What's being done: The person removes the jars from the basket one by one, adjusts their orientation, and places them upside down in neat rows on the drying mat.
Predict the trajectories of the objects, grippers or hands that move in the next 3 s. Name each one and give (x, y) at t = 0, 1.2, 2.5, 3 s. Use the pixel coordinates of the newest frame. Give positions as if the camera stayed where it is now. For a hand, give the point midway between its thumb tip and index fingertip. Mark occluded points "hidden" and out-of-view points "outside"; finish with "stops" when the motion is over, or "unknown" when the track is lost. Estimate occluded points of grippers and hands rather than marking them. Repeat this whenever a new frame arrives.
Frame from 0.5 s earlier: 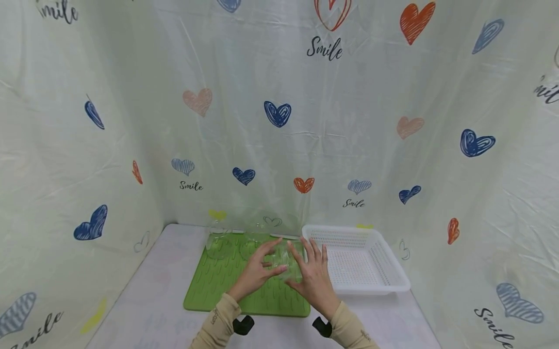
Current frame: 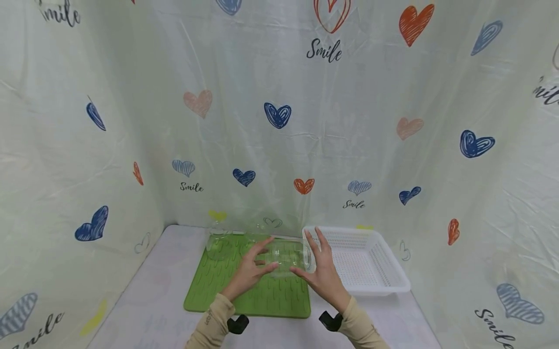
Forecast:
left hand: (273, 253) (266, 255) (218, 304) unknown
right hand: (296, 252) (301, 250) (281, 240) unknown

